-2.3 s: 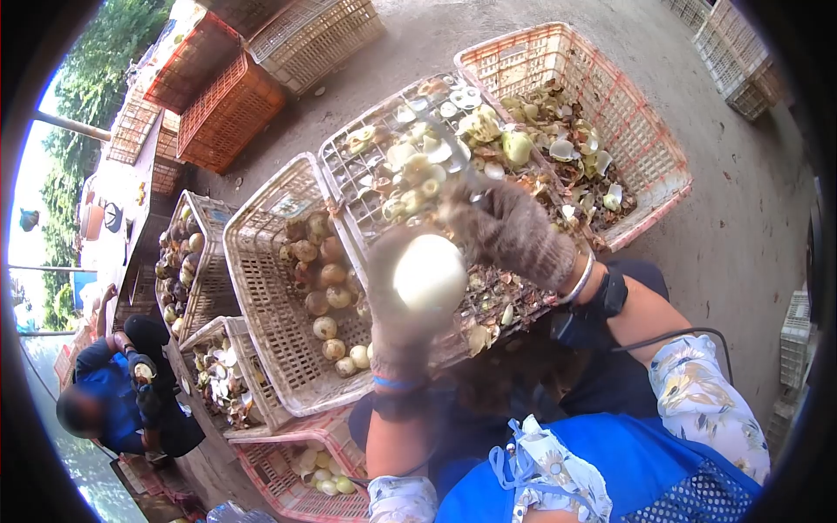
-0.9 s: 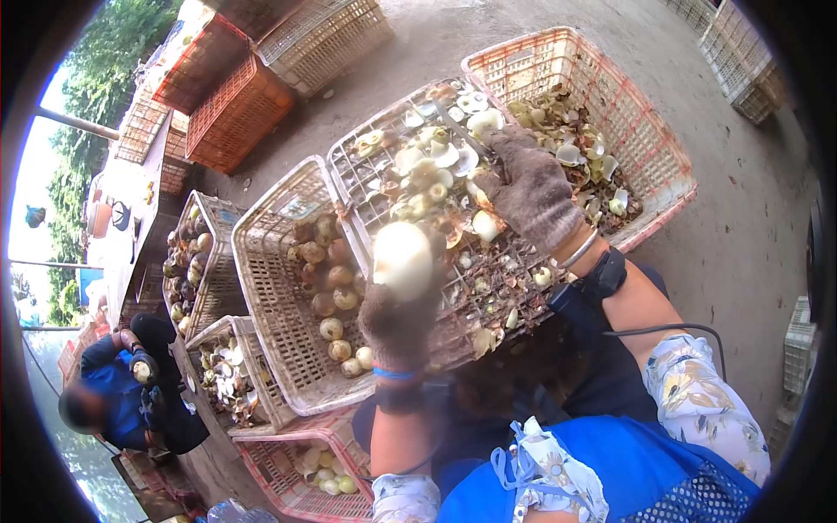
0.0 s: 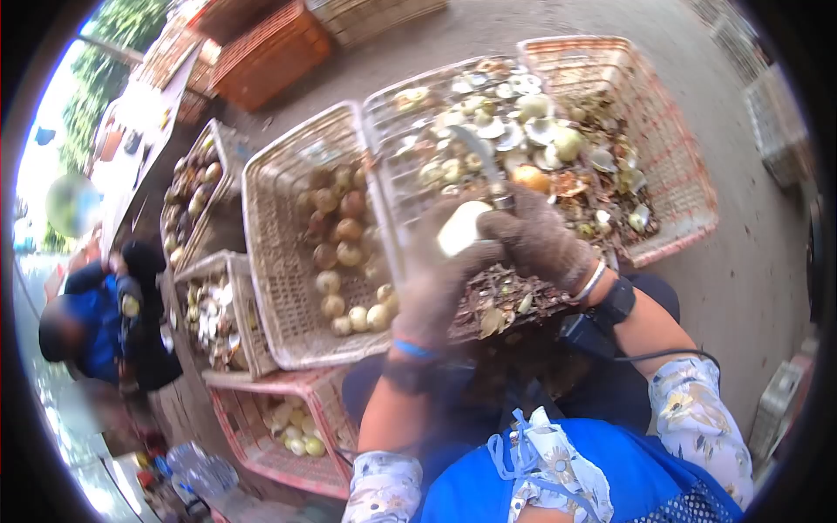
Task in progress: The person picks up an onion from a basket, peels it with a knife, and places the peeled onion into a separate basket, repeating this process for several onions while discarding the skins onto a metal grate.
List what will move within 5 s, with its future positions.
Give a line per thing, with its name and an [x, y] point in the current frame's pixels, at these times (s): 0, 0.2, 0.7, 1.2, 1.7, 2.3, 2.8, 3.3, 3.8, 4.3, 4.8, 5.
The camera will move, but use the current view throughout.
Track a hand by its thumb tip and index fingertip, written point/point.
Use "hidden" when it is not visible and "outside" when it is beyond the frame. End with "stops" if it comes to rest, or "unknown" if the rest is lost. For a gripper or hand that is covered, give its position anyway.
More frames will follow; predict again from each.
white peeled onion: [464, 229] [466, 234] [252, 420] hidden hidden hidden hidden hidden hidden hidden hidden hidden
pale yellow onion: [358, 318] [358, 318] [358, 318] [353, 313] [347, 307] [443, 248] [422, 230] [393, 213] [405, 217] [411, 225] stops
curved knife: [483, 158] [507, 158] [561, 115] [595, 107] [560, 121] [493, 169] [505, 201] [457, 245] [457, 238] stops
left hand: [495, 245]/[471, 208] [482, 245]/[455, 208] [248, 403]/[228, 401] [355, 315]/[355, 307] [349, 307]/[343, 299] [448, 287]/[407, 197] [454, 236]/[437, 204] [426, 236]/[376, 193] [458, 235]/[379, 190] [436, 243]/[399, 193] [433, 259]/[404, 208] [425, 261]/[406, 213]
right hand: [479, 224]/[483, 208] [487, 209]/[485, 215] [545, 154]/[549, 136] [581, 150]/[593, 128] [546, 168]/[551, 144] [478, 257]/[455, 237] [512, 220]/[520, 195] [476, 274]/[476, 250] [477, 273]/[480, 256] [482, 262]/[483, 248] [477, 262]/[474, 248] [482, 251]/[479, 239]

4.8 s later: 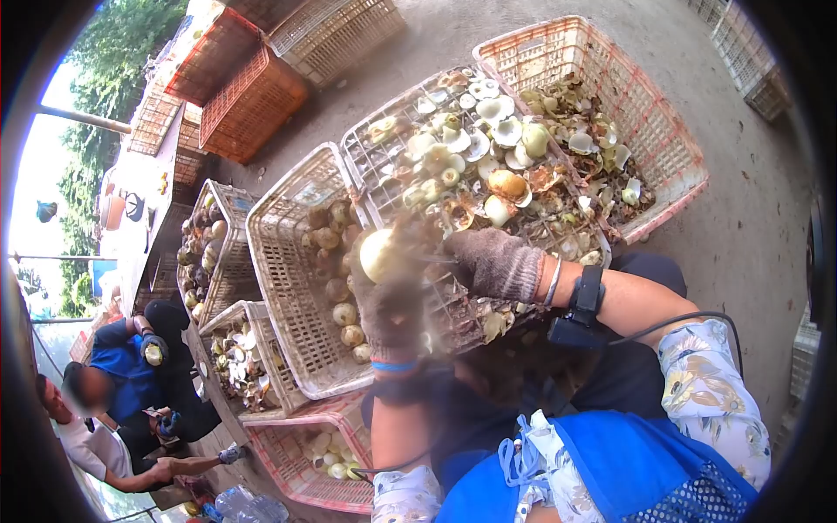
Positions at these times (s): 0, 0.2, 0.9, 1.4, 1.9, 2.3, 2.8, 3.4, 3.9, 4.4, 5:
pale yellow onion: [383, 255] [384, 256] [387, 274] [392, 274] [377, 290] [386, 279] [403, 262] [410, 255] [414, 250] [409, 258] [418, 247]
left hand: [413, 279]/[382, 238] [406, 281]/[385, 242] [415, 284]/[370, 258] [427, 291]/[345, 257] [404, 319]/[356, 267] [420, 301]/[364, 257] [433, 280]/[384, 251] [442, 279]/[392, 249] [447, 271]/[394, 244] [439, 277]/[395, 253] [449, 266]/[398, 244]
right hand: [459, 273]/[455, 260] [463, 262]/[460, 251] [465, 269]/[449, 254] [469, 275]/[463, 264] [446, 292]/[444, 290] [479, 254]/[467, 249] [478, 261]/[468, 244] [475, 261]/[466, 242] [484, 256]/[469, 219] [493, 252]/[474, 215] [490, 254]/[475, 229]

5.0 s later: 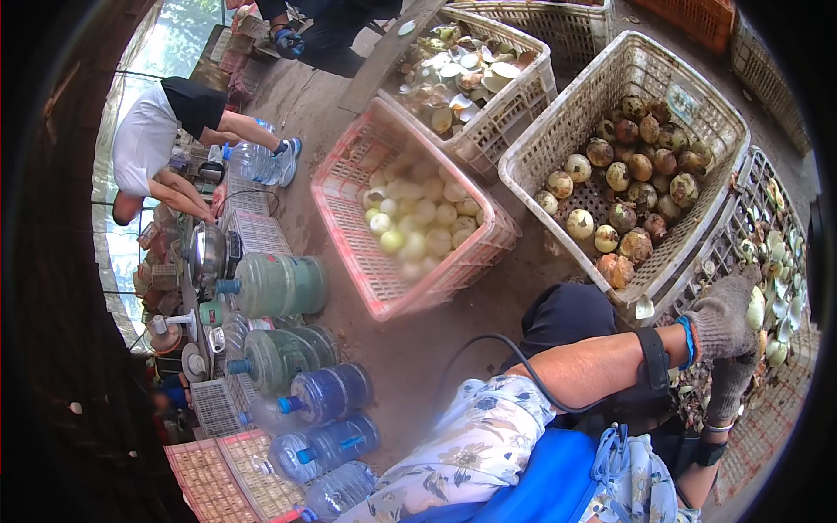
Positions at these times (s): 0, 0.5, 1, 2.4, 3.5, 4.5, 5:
pale yellow onion: [755, 310] [756, 310] [754, 308] [758, 300] [768, 341] [789, 353] [784, 316]
curved knife: hidden hidden hidden hidden hidden [771, 354] [776, 336]
left hand: [746, 347]/[749, 281] [747, 344]/[747, 291] [749, 341]/[744, 286] [762, 338]/[765, 286] [757, 363]/[767, 327] [785, 376]/[802, 327] [782, 337]/[787, 290]
right hand: [722, 350]/[740, 332] [721, 350]/[740, 331] [722, 348]/[741, 329] [733, 340]/[733, 329] [790, 374]/[790, 364] [767, 374]/[774, 366] [792, 363]/[797, 358]

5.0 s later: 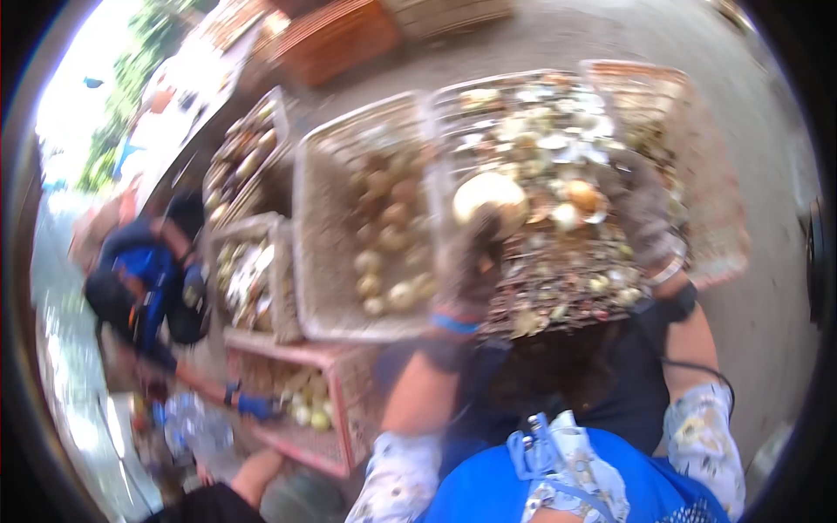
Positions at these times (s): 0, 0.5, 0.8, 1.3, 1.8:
pale yellow onion: [489, 204] [191, 375] [356, 224] [470, 188] [499, 200]
curved knife: [534, 204] [522, 189] [513, 179] [532, 213] [527, 247]
left hand: [502, 220]/[474, 184] [180, 394]/[181, 359] [313, 228]/[347, 191] [465, 200]/[456, 164] [517, 216]/[487, 167]
right hand: [600, 172]/[606, 158] [547, 206]/[550, 189] [524, 240]/[523, 211] [530, 254]/[531, 228] [532, 272]/[530, 257]

